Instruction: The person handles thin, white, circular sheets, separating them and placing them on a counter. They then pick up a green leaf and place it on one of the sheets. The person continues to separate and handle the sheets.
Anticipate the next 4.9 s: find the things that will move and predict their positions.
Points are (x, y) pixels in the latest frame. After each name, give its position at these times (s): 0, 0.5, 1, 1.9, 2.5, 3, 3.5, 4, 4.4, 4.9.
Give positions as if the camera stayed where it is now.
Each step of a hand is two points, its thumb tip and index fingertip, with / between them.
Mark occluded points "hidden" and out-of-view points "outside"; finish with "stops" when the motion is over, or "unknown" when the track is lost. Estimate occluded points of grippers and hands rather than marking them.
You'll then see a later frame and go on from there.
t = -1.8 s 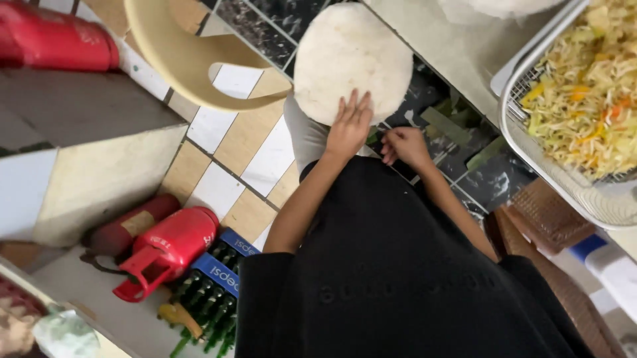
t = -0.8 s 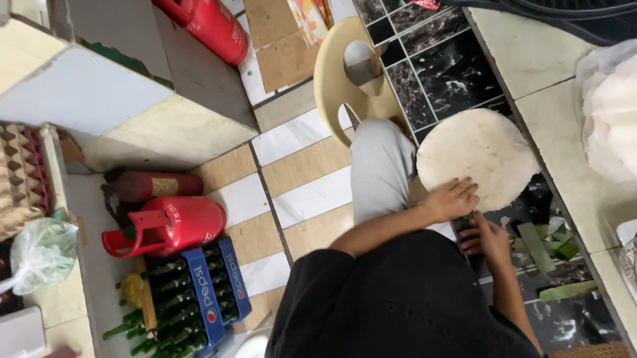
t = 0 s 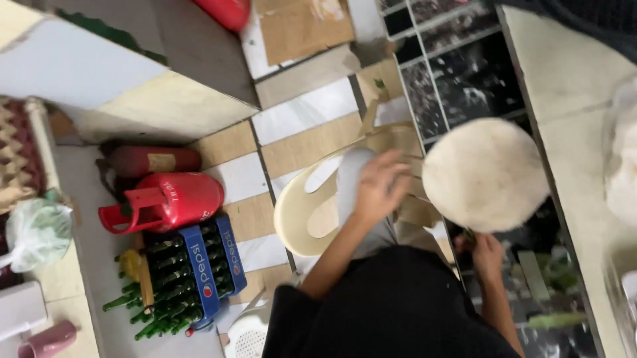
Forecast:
stack of round white wrappers: (486, 175) (486, 175) (486, 175) (486, 175) (480, 160) (495, 164) (508, 188) (486, 202) (484, 199) (477, 191)
stack of round white wrappers: hidden hidden hidden hidden hidden hidden hidden (494, 176) (483, 163) (470, 153)
green leaf strip: (469, 235) hidden hidden (459, 218) (457, 208) (463, 212) (465, 226) (471, 224) (474, 219) (480, 214)
left hand: (409, 180)/(412, 169) (479, 230)/(487, 195) (474, 237)/(489, 196) (474, 209)/(473, 207) (481, 197)/(480, 198) (487, 215)/(483, 191) (486, 208)/(473, 204) (479, 179)/(466, 175) (471, 156)/(457, 153) (458, 134)/(443, 131)
right hand: (473, 229)/(463, 236) (472, 224)/(459, 223) (458, 229)/(458, 217) (467, 220)/(461, 223) (466, 201)/(458, 202) (480, 202)/(471, 213) (486, 223)/(473, 235) (492, 228)/(478, 242) (493, 228)/(483, 246) (496, 227)/(487, 240)

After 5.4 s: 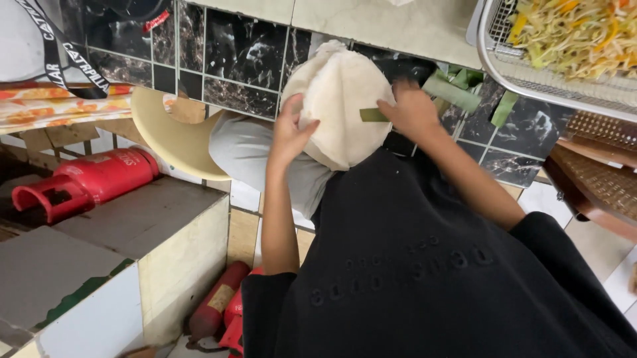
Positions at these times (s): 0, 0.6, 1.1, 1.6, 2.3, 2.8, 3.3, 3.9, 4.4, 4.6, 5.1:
stack of round white wrappers: (356, 107) (338, 101) stops
stack of round white wrappers: (318, 104) (323, 100) (299, 126) (271, 154) (193, 278) (213, 236) (239, 247) (241, 231) (270, 187) (275, 182) (265, 181)
green leaf strip: (375, 115) (399, 115) (399, 115) (399, 115) (399, 115) (399, 115) (399, 115) (399, 115) (386, 112) (381, 110) (381, 113)
left hand: (318, 120)/(302, 93) (334, 86)/(320, 102) (283, 129)/(284, 150) (246, 174)/(252, 203) (184, 288)/(184, 290) (202, 262)/(204, 267) (227, 274)/(225, 277) (226, 255)/(231, 266) (249, 214)/(252, 216) (251, 209)/(229, 212) (374, 133)/(370, 122)
right hand: (376, 104)/(394, 98) (340, 104)/(337, 77) (340, 105)/(339, 72) (340, 103)/(338, 72) (336, 117)/(336, 81) (323, 153)/(324, 138) (329, 122)/(332, 122) (326, 126)/(335, 125) (330, 128)/(331, 119) (367, 118)/(365, 107) (399, 108)/(399, 99)

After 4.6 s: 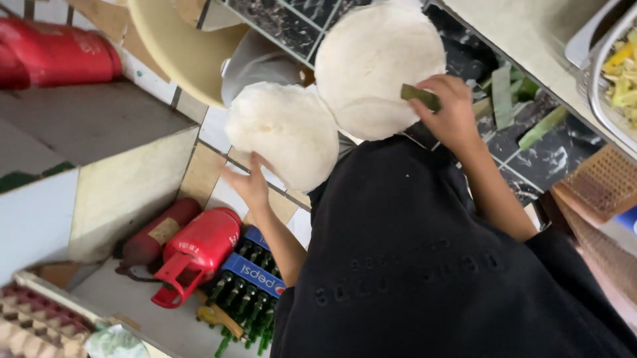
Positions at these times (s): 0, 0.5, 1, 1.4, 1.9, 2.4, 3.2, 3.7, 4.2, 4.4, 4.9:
stack of round white wrappers: (283, 134) (278, 130) (278, 130) (278, 130) (278, 130) (279, 137) (367, 81) (374, 104) (395, 124) (405, 121) (459, 95)
green leaf strip: (420, 96) (418, 99) (411, 95) (413, 96) (420, 94) (413, 93) hidden hidden hidden hidden (459, 106)
left hand: (251, 156)/(226, 152) (408, 117)/(409, 104) (406, 111)/(402, 103) (399, 113)/(395, 105) (384, 132)/(377, 130) (277, 153)/(261, 156) (327, 103)/(285, 85) (336, 119)/(299, 104) (358, 130)/(324, 104) (363, 117)/(326, 88) (445, 127)/(433, 99)
right hand: (410, 100)/(415, 88) (445, 101)/(451, 91) (431, 106)/(440, 103) (432, 98)/(438, 102) (441, 96)/(441, 93) (424, 97)/(420, 96) (441, 126)/(437, 101) (478, 114)/(460, 117) (483, 126)/(465, 134) (474, 132)/(458, 137) (443, 118)/(435, 112)

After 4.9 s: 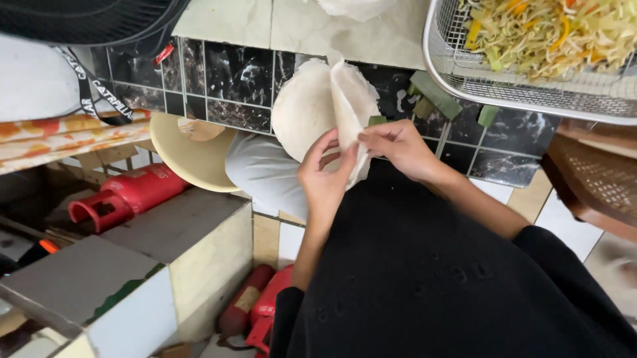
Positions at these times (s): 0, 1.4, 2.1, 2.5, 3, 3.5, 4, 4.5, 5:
stack of round white wrappers: (352, 119) (352, 111) (355, 115) (366, 114) (359, 116) (368, 119) (364, 123) (362, 122) (355, 127)
left hand: (359, 146)/(337, 130) (342, 139)/(347, 140) (333, 126)/(332, 144) (356, 133)/(350, 146) (336, 117)/(336, 131) (345, 120)/(343, 133) (360, 107)/(340, 91) (314, 99)/(321, 106) (315, 107)/(317, 115)
right hand: (358, 139)/(351, 137) (367, 139)/(373, 154) (374, 149)/(375, 162) (375, 124)/(382, 139) (377, 146)/(381, 158) (390, 114)/(400, 143) (379, 132)/(381, 144) (398, 123)/(394, 134) (374, 103)/(371, 106)

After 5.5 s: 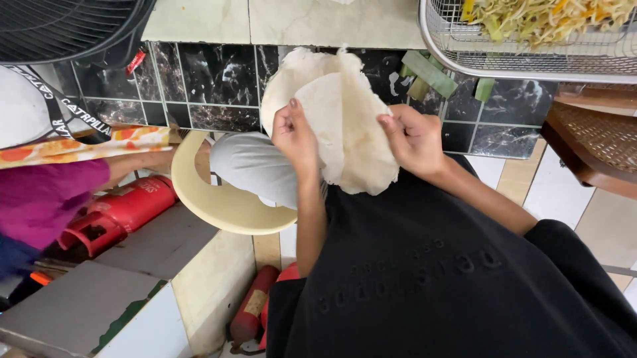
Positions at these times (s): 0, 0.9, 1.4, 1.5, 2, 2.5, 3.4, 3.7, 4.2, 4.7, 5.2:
stack of round white wrappers: (353, 124) (359, 118) (361, 132) (359, 129) (365, 146) (364, 132) (371, 147) (369, 143) (366, 145) (367, 149) (360, 154)
left hand: (293, 102)/(301, 109) (353, 102)/(346, 110) (296, 99)/(297, 105) (278, 98)/(284, 104) (352, 145)/(324, 83) (349, 109)/(332, 116) (368, 128)/(355, 107) (361, 122)/(360, 117) (356, 142)/(356, 135) (349, 137)/(345, 135) (352, 146)/(347, 145)
right hand: (384, 115)/(379, 119) (372, 144)/(375, 124) (388, 120)/(409, 144) (389, 122)/(408, 145) (378, 151)/(374, 157) (386, 130)/(385, 131) (372, 120)/(382, 139) (375, 135)/(384, 146) (368, 147)/(380, 160) (377, 148)/(390, 161) (370, 156)/(388, 170)

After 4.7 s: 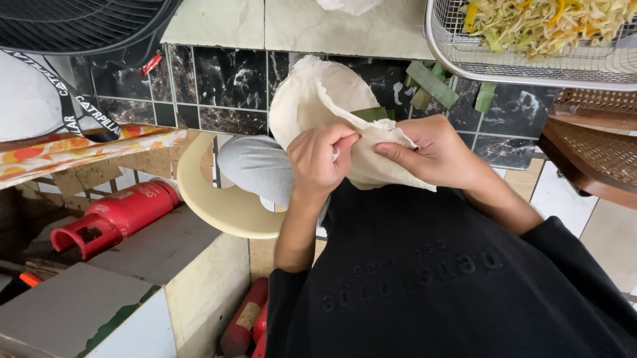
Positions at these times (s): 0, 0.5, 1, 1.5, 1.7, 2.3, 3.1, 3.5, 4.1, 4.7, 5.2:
stack of round white wrappers: (373, 144) (367, 148) (370, 144) (372, 145) (374, 137) (367, 129) (362, 124) (359, 141) (353, 139) (364, 134) (372, 128)
left hand: (357, 131)/(353, 129) (360, 138)/(355, 137) (337, 124)/(335, 126) (350, 128)/(327, 109) (330, 108)/(325, 110) (286, 106)/(284, 106) (292, 101)/(294, 99) (327, 109)/(307, 94) (326, 115)/(324, 111) (268, 113)/(265, 108) (308, 119)/(280, 122)
right hand: (383, 145)/(395, 158) (376, 150)/(393, 165) (377, 145)/(378, 154) (379, 144)/(382, 155) (391, 137)/(393, 149) (403, 114)/(407, 127) (388, 102)/(391, 110) (378, 137)/(379, 135) (346, 138)/(346, 118) (381, 118)/(391, 134) (402, 107)/(413, 125)

